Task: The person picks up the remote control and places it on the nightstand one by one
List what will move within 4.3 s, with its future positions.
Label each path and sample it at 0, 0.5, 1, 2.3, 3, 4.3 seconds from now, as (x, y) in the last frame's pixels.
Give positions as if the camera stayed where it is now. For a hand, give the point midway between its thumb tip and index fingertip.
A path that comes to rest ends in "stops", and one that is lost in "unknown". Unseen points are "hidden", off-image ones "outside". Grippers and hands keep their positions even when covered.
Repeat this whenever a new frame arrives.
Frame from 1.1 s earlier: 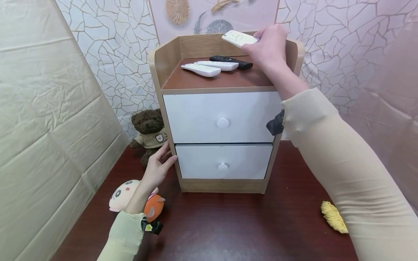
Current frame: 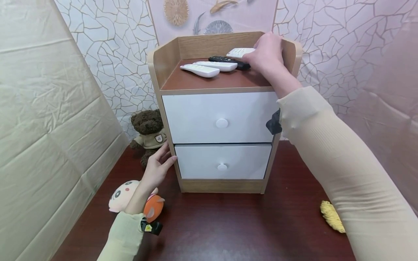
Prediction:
right hand: (252, 59) (255, 60) (254, 63) (252, 67) (252, 65) (254, 46)

